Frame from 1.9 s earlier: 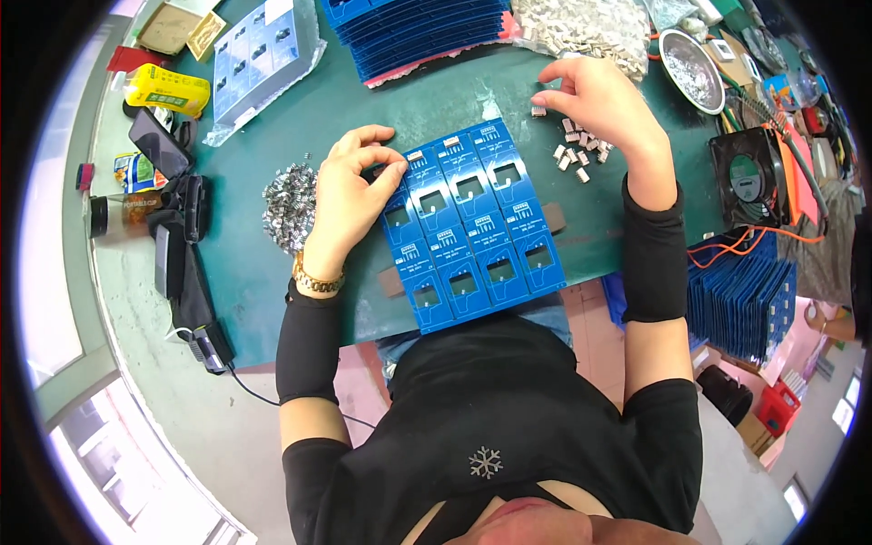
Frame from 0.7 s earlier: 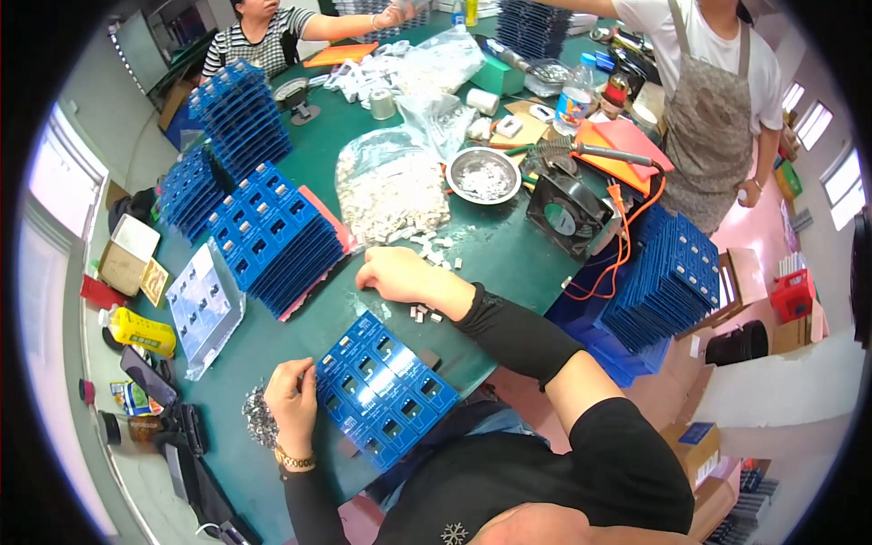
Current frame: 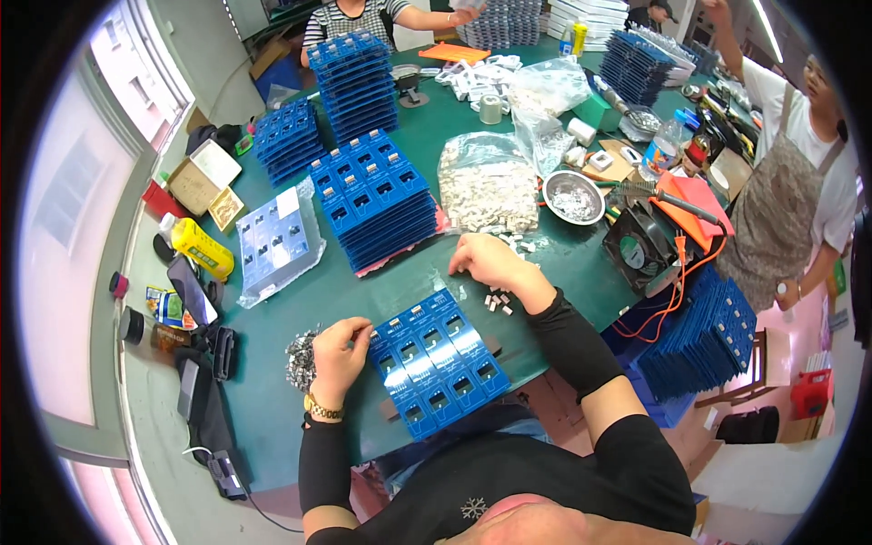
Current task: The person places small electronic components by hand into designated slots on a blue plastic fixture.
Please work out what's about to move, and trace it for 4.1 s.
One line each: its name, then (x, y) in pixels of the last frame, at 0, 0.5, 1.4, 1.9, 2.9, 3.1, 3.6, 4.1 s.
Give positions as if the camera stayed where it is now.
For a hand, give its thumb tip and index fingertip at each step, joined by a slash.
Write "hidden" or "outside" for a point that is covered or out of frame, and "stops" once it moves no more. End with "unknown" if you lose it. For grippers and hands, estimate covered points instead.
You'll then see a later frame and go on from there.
small white connector: (452, 272) (449, 278) (448, 276) (429, 273) (416, 294) (422, 293) (436, 295) (436, 296)
left hand: (369, 329)/(366, 326) (363, 330)/(360, 329) (362, 326)/(358, 323) (367, 332)/(363, 329) (389, 334)/(386, 330) (386, 338)/(384, 336) (359, 322)/(357, 317) (345, 314)/(343, 317)
right hand: (463, 269)/(449, 264) (454, 272)/(458, 261) (456, 279)/(451, 270) (440, 278)/(434, 271) (429, 296)/(421, 291) (434, 293)/(426, 289) (445, 290)/(438, 289) (442, 292)/(437, 290)

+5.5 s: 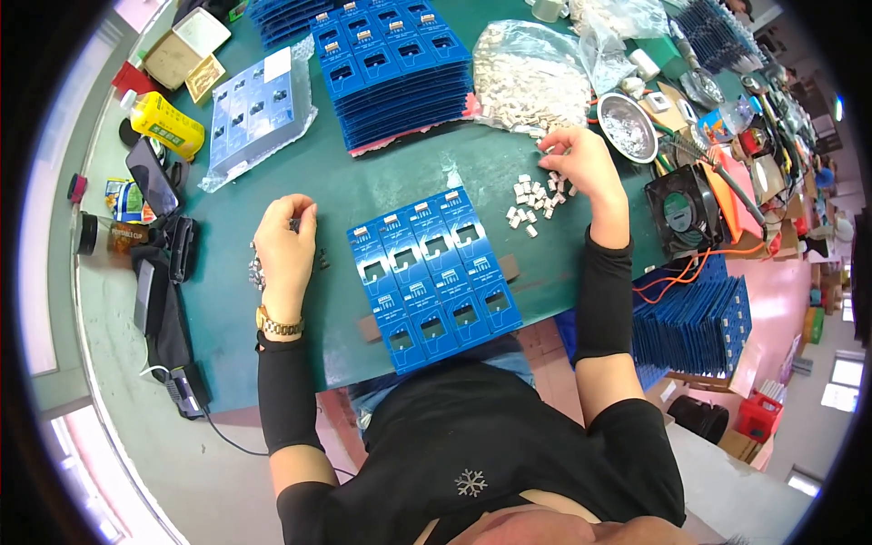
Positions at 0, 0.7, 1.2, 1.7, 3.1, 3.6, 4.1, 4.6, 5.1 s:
small white connector: hidden hidden (505, 160) (470, 168) (450, 191) (455, 196) (429, 228) (388, 290) (387, 290)
left hand: (309, 207)/(307, 204) (350, 220)/(349, 215) (391, 196)/(386, 195) (403, 214)/(401, 212) (363, 213)/(357, 204) (316, 243)/(302, 248) (316, 235)/(308, 230) (305, 228)/(299, 218) (310, 230)/(303, 227)
right hand: (546, 163)/(544, 148) (516, 171)/(517, 158) (513, 169)/(508, 158) (485, 175)/(473, 167) (458, 192)/(444, 185) (462, 198)/(461, 189) (437, 230)/(427, 224) (392, 286)/(385, 282) (392, 286)/(384, 284)

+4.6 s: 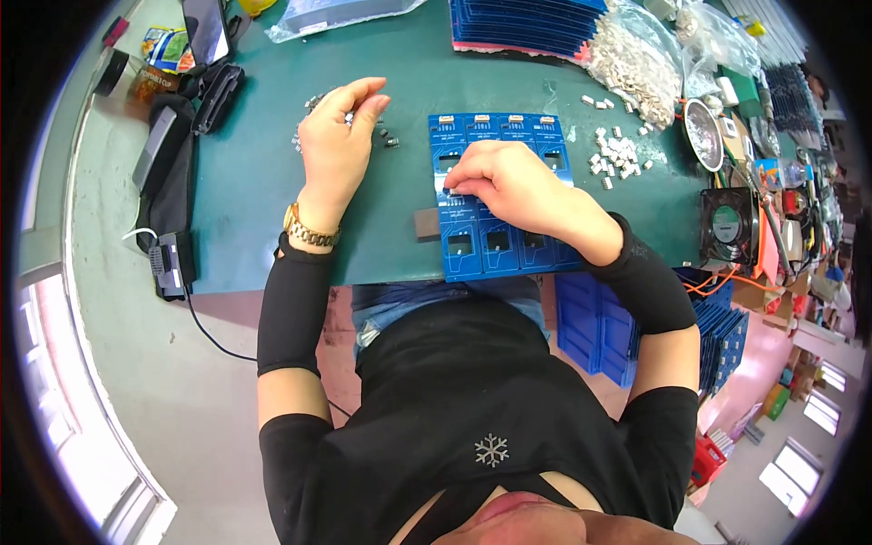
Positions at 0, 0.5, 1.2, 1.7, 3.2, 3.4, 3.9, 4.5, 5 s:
blue circuit board panel: (504, 198) (504, 198) (501, 198) (499, 168) (506, 167) stops
small white connector: (451, 191) (446, 192) (445, 194) (459, 165) stops
small white connector: hidden hidden hidden hidden (550, 109) (540, 114) (505, 149) (488, 159) (492, 162)
left hand: (383, 98)/(381, 85) (391, 99)/(384, 95) (391, 104)/(384, 102) (387, 111)/(387, 109) (429, 175)/(426, 173) (430, 174)/(427, 173) (429, 181)/(430, 177) (358, 134)/(356, 123) (348, 118)/(344, 118)
right hand: (459, 187)/(451, 181) (459, 187)/(450, 182) (458, 194)/(449, 190) (463, 172)/(453, 154) (553, 110)/(552, 101) (542, 120)/(540, 111) (509, 151)/(506, 143) (493, 160)/(485, 154) (497, 164)/(490, 160)

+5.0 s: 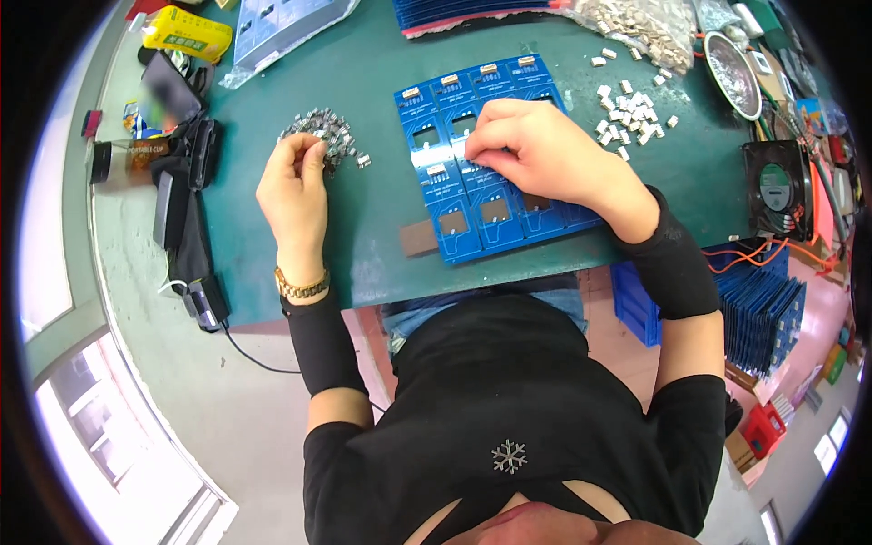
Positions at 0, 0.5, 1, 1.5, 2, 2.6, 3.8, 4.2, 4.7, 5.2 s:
small white connector: (598, 61) (598, 61) (566, 55) (568, 59) (564, 56) (557, 58) (548, 61) (549, 71) (514, 142) (511, 144)
left hand: (318, 145)/(314, 145) (315, 148)/(316, 144) (418, 115)/(416, 106) (496, 62)/(491, 54) (499, 66)/(491, 61) (501, 65)/(490, 61) (497, 72)/(491, 64) (394, 74)/(379, 76) (331, 113)/(322, 113) (332, 110)/(326, 98)
right hand: (481, 158)/(473, 154) (602, 52)/(599, 47) (568, 55)/(570, 45) (569, 58)/(572, 49) (564, 53)/(567, 47) (555, 57)/(557, 50) (548, 63)/(544, 55) (549, 74)/(547, 63) (523, 142)/(515, 133) (517, 141)/(510, 136)

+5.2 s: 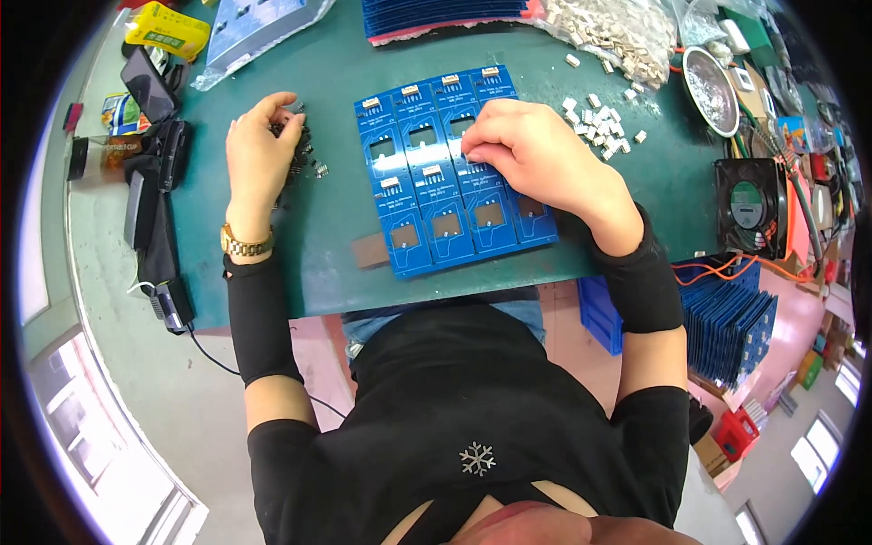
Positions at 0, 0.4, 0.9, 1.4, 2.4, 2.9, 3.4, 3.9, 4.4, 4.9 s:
small white connector: (572, 60) (572, 60) (572, 60) (577, 63) (514, 161) (515, 153) stops
left hand: (299, 115)/(293, 103) (294, 118)/(289, 110) (290, 113)/(286, 112) (308, 109)/(303, 106) (378, 141)/(379, 133) (380, 140)/(377, 130) (380, 142)/(378, 130) (385, 142)/(382, 130) (403, 168)/(404, 164) (400, 173)/(398, 169)
right hand: (477, 153)/(470, 147) (478, 160)/(474, 158) (562, 70)/(569, 55) (576, 60)/(579, 52) (523, 148)/(518, 143) (523, 141)/(517, 137) (529, 146)/(519, 140) (533, 143)/(520, 139) (522, 141)/(516, 127) (585, 102)/(586, 90)

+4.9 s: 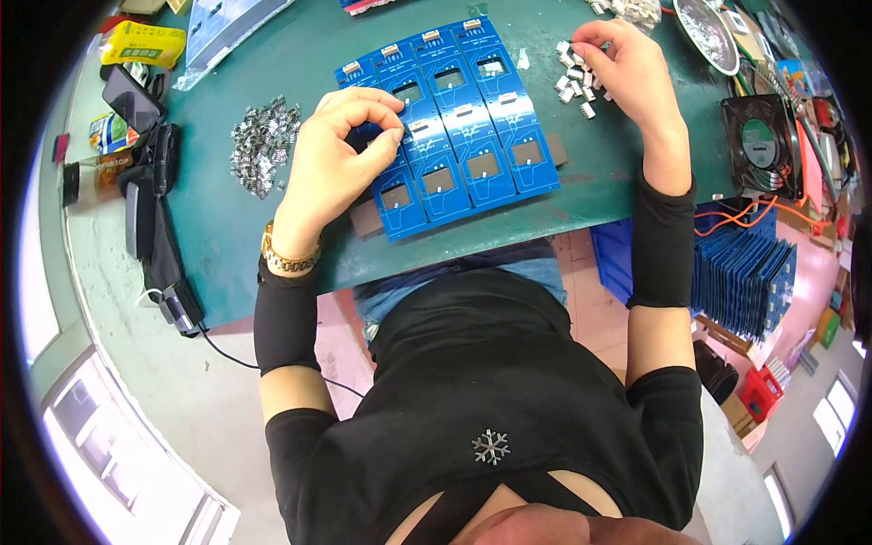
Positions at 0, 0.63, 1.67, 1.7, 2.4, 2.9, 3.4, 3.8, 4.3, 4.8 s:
small white connector: hidden hidden (546, 50) (545, 51) (534, 63) (526, 63) (528, 66) (527, 64) (529, 67) (535, 69)
left hand: (395, 134)/(392, 131) (396, 140)/(394, 135) (273, 90)/(265, 86) (281, 91)/(273, 88) (355, 94)/(351, 90) (436, 120)/(430, 118) (437, 118)/(429, 114) (438, 118)/(430, 115) (444, 130)/(441, 123) (298, 110)/(285, 110)
right hand: (579, 48)/(578, 36) (568, 61)/(562, 42) (549, 49)/(554, 44) (549, 49)/(553, 44) (543, 64)/(541, 55) (542, 67)/(538, 56) (537, 69)/(534, 59) (537, 70)/(533, 61) (542, 72)/(539, 64) (546, 71)/(544, 62)

